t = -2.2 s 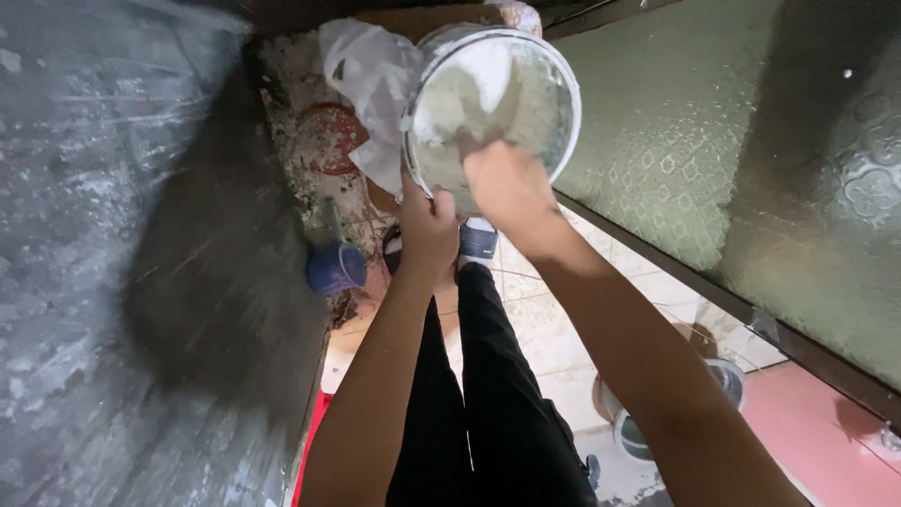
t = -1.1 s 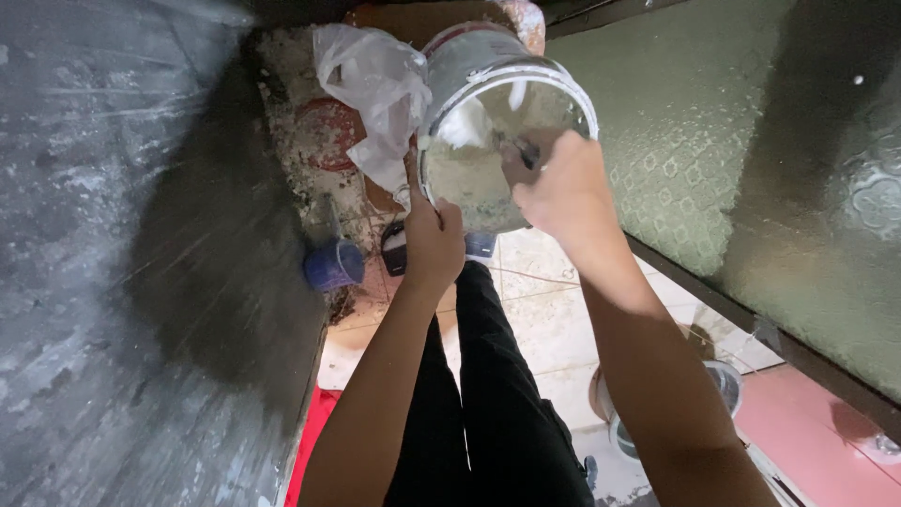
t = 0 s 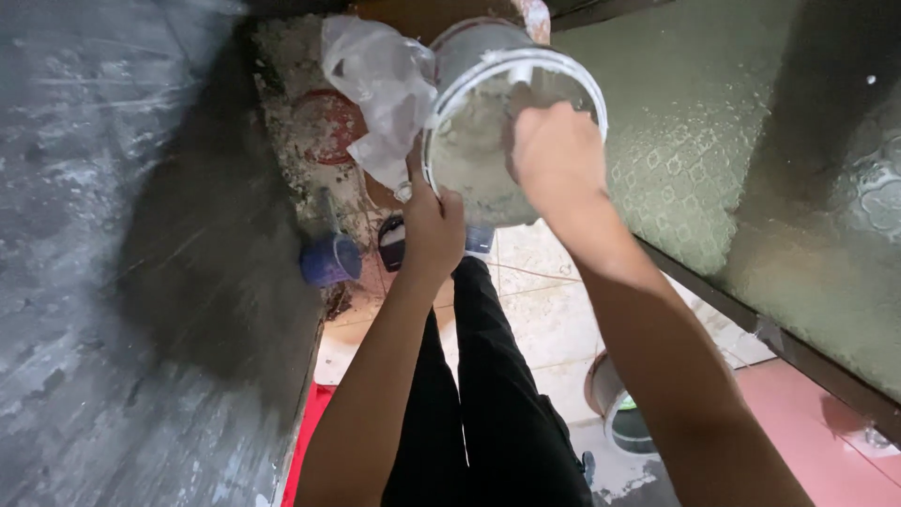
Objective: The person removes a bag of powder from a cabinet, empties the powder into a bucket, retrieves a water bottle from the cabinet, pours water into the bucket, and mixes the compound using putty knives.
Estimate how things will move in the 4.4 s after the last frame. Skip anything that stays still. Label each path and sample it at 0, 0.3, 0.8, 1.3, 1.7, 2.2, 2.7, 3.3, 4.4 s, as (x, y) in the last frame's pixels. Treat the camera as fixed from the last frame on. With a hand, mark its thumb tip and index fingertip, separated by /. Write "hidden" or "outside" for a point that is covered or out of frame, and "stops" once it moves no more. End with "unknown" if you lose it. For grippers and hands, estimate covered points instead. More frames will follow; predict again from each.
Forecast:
white plastic bucket: (511, 130) (504, 109) (506, 109) (509, 125) (518, 125) (519, 117) (522, 123) (519, 119) (518, 112)
putty knife with dark handle: (521, 101) (467, 138) (478, 121) (519, 121) (501, 155) (507, 154) (507, 150) (500, 144) (506, 125)
left hand: (443, 193)/(414, 138) (440, 187)/(406, 129) (446, 176)/(420, 133) (446, 190)/(409, 128) (463, 188)/(435, 147) (460, 170)/(418, 124) (468, 180)/(451, 173) (455, 166)/(423, 113) (453, 160)/(424, 116)
right hand: (529, 145)/(536, 146) (483, 166)/(480, 153) (498, 158)/(496, 159) (515, 157)/(520, 175) (497, 157)/(503, 186) (526, 166)/(530, 184) (513, 169)/(524, 184) (516, 151)/(524, 175) (509, 138)/(529, 146)

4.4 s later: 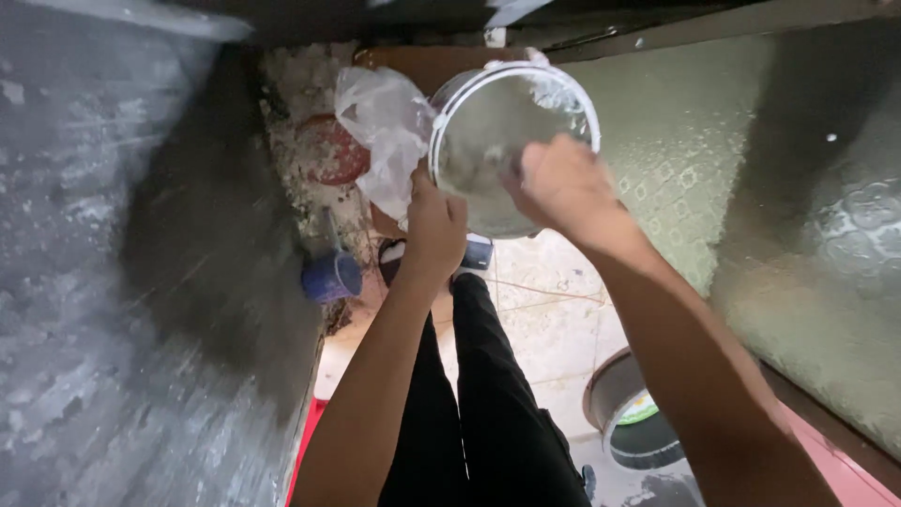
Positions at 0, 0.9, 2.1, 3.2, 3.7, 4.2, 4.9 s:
white plastic bucket: (514, 148) (528, 148) (524, 145) (524, 156) (526, 155) (529, 151) (529, 161)
putty knife with dark handle: (503, 159) (523, 172) (477, 182) (501, 175) (491, 164) (487, 164) (513, 174)
left hand: (452, 192)/(425, 151) (461, 184)/(443, 152) (456, 183)/(434, 151) (458, 189)/(439, 156) (460, 191)/(442, 156) stops
right hand: (505, 172)/(525, 179) (526, 190)/(544, 197) (473, 188)/(482, 203) (528, 195)/(536, 198) (508, 188)/(511, 189) (506, 191)/(509, 189) (516, 179)/(527, 185)

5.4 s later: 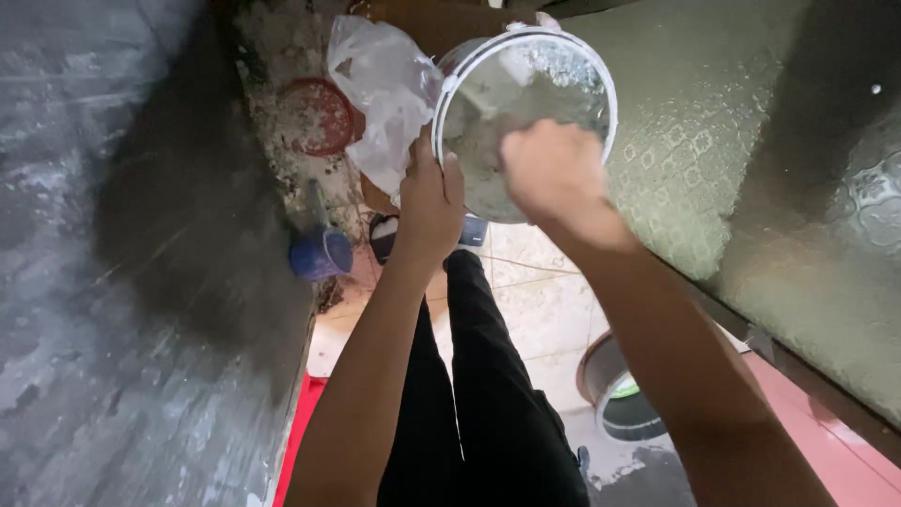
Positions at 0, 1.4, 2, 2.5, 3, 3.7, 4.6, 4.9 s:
putty knife with dark handle: (496, 138) (532, 114) (498, 160) (537, 105) (532, 102) (517, 137) (486, 158) (486, 167)
left hand: (451, 160)/(431, 122) (457, 164)/(435, 127) (452, 169)/(431, 127) (449, 167)/(431, 124) (453, 169)/(431, 129) (452, 167)/(434, 128) (449, 175)/(440, 139) (448, 175)/(437, 138)
right hand: (527, 160)/(528, 166) (544, 139)/(562, 155) (495, 159)/(515, 165) (540, 146)/(558, 123) (542, 142)/(548, 130) (504, 163)/(518, 159) (488, 166)/(494, 163) (495, 181)/(502, 179)

